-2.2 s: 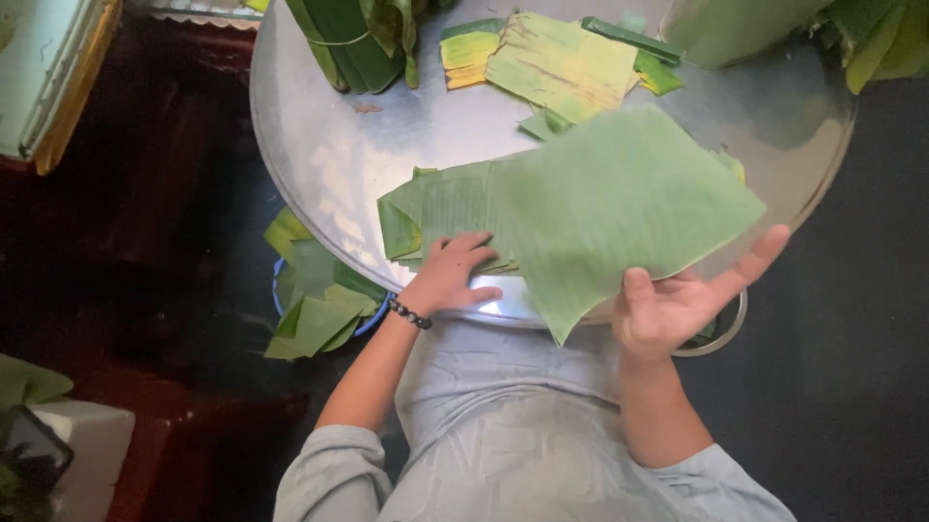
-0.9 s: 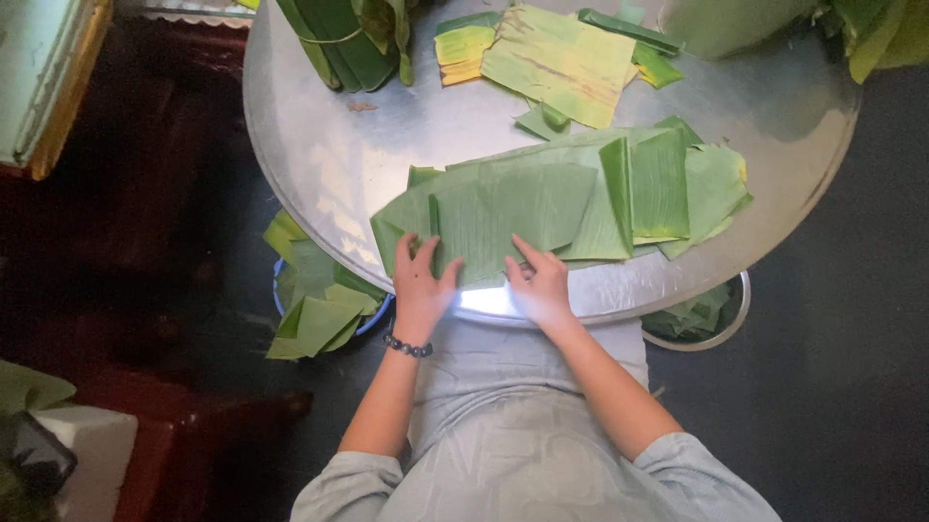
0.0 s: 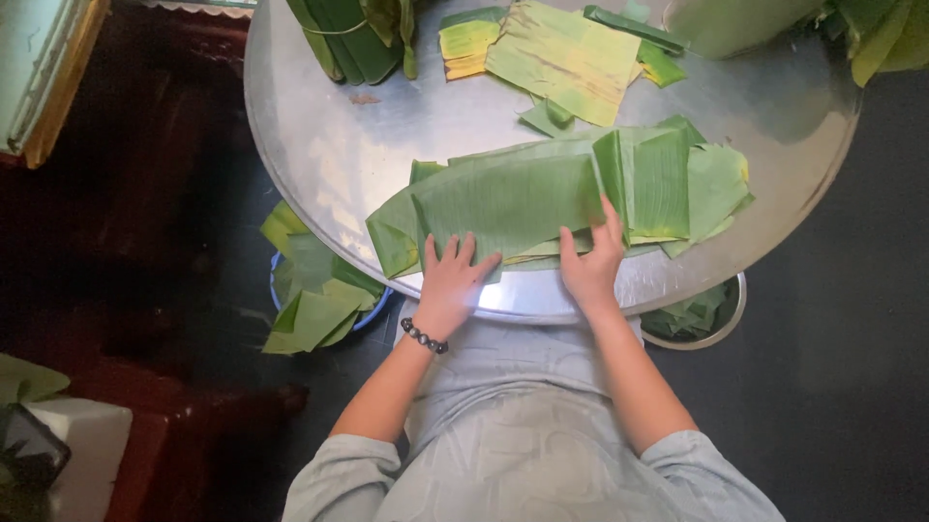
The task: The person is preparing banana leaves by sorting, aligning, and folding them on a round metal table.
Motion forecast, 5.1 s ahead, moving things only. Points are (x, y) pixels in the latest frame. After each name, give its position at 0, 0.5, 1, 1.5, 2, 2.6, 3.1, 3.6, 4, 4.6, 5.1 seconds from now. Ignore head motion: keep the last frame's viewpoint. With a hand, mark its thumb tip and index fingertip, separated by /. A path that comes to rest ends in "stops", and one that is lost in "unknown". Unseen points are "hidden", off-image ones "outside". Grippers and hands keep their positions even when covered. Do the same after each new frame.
broad banana leaf piece: (505, 207) (513, 206) (518, 198) (514, 203) (467, 219) (655, 299) (690, 366) hidden hidden hidden hidden
long tapered banana leaf: (399, 229) (399, 229) (399, 229) (399, 229) (399, 229) (399, 229) (399, 229) (518, 196) (538, 216) stops
left hand: (476, 276)/(497, 258) (477, 276)/(492, 258) (471, 271)/(479, 266) (432, 254)/(429, 237) (444, 260)/(430, 244) (529, 302)/(507, 256) (479, 270)/(469, 227) (462, 250)/(459, 247) (493, 262)/(485, 257) (486, 282)/(476, 262) (504, 308)/(508, 267)
right hand: (567, 231)/(584, 203) (523, 244)/(559, 207) (526, 233)/(568, 193) (536, 222)/(587, 186) (488, 257)/(508, 220) (649, 304)/(695, 297) (687, 371)/(697, 375) (683, 306)/(691, 307) (618, 287)/(669, 271) (638, 236)/(645, 229) (669, 226)/(651, 238)

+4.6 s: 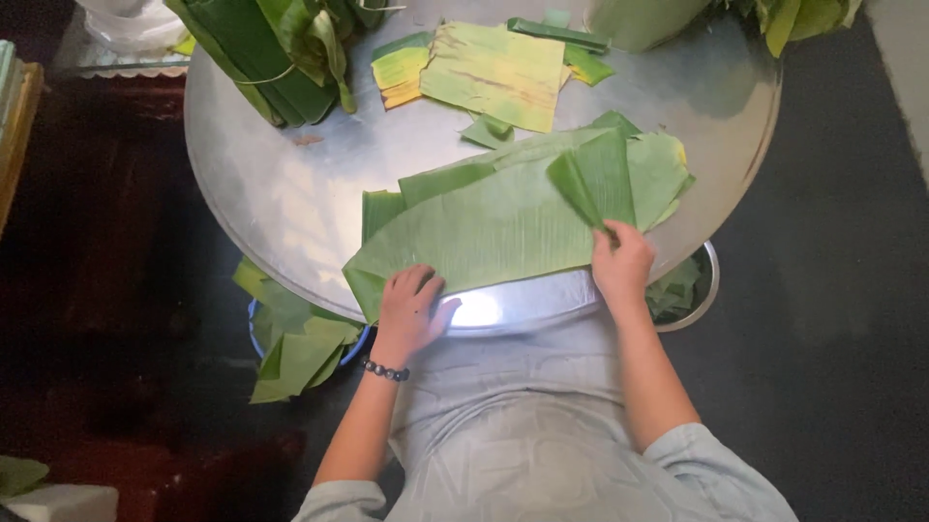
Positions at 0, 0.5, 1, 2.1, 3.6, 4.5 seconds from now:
long tapered banana leaf: (491, 225) (490, 223) (492, 218) (602, 174) (453, 265) (443, 256)
left hand: (456, 301)/(443, 282) (476, 323)/(474, 282) (471, 318)/(467, 285) (446, 286)/(445, 257) (485, 266)/(477, 233) (534, 280)/(531, 237)
right hand: (597, 232)/(602, 224) (626, 217)/(611, 230) (626, 200)/(611, 216) (709, 197)/(687, 220) (546, 271)/(560, 267) (491, 359)/(484, 368)

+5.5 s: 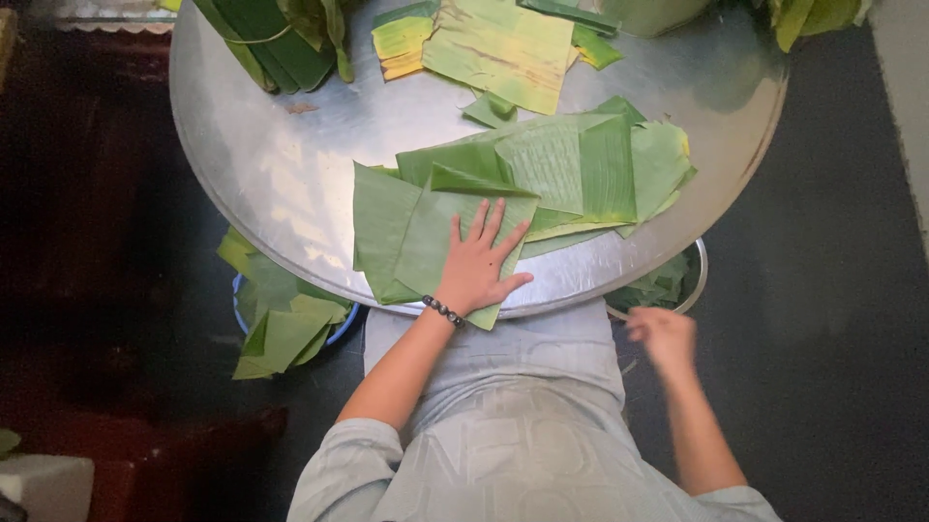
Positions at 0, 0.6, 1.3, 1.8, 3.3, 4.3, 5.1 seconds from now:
long tapered banana leaf: (438, 239) (407, 231) (407, 231) (411, 224) (478, 220) (721, 370) (703, 267)
curled banana leaf offcut: (467, 196) (236, 211) (272, 307) (269, 321) stops
small triangular leaf scrap: hidden hidden hidden hidden hidden (461, 202) (503, 54)
left hand: (532, 274)/(529, 224) (186, 268)/(193, 273) (260, 323)/(230, 326) (410, 287)/(391, 251) (453, 333)/(455, 330) (462, 216)/(437, 227) (534, 190)/(526, 169)
right hand: (636, 313)/(630, 322) (653, 416)/(660, 431) (619, 358)/(628, 369) (611, 329)/(619, 338) (547, 186)/(544, 188) (700, 389)/(709, 383) (686, 293)/(704, 292)

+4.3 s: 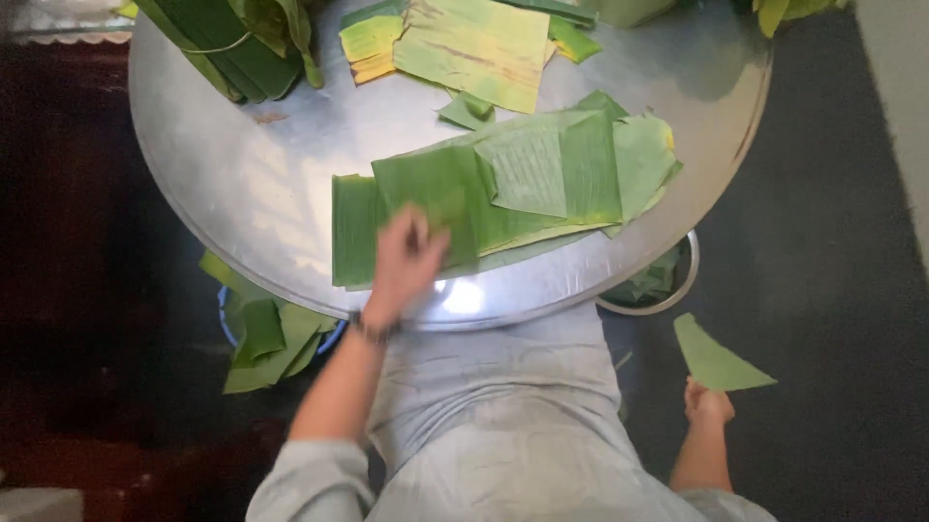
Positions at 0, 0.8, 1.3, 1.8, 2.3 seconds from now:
long tapered banana leaf: (714, 362) (693, 261) hidden hidden hidden
long ribbed banana leaf: (486, 188) (540, 176) (556, 176) (457, 250) (431, 192)
small triangular leaf scrap: (443, 215) (478, 58) stops
left hand: (443, 232)/(418, 245) (517, 199)/(509, 177) (443, 111)/(462, 109) (366, 65)/(428, 31) (132, 229)/(143, 218)
right hand: (694, 383)/(704, 376) (677, 290)/(695, 287) (633, 308)/(627, 312) (421, 346)/(394, 277) (530, 256)/(535, 224)

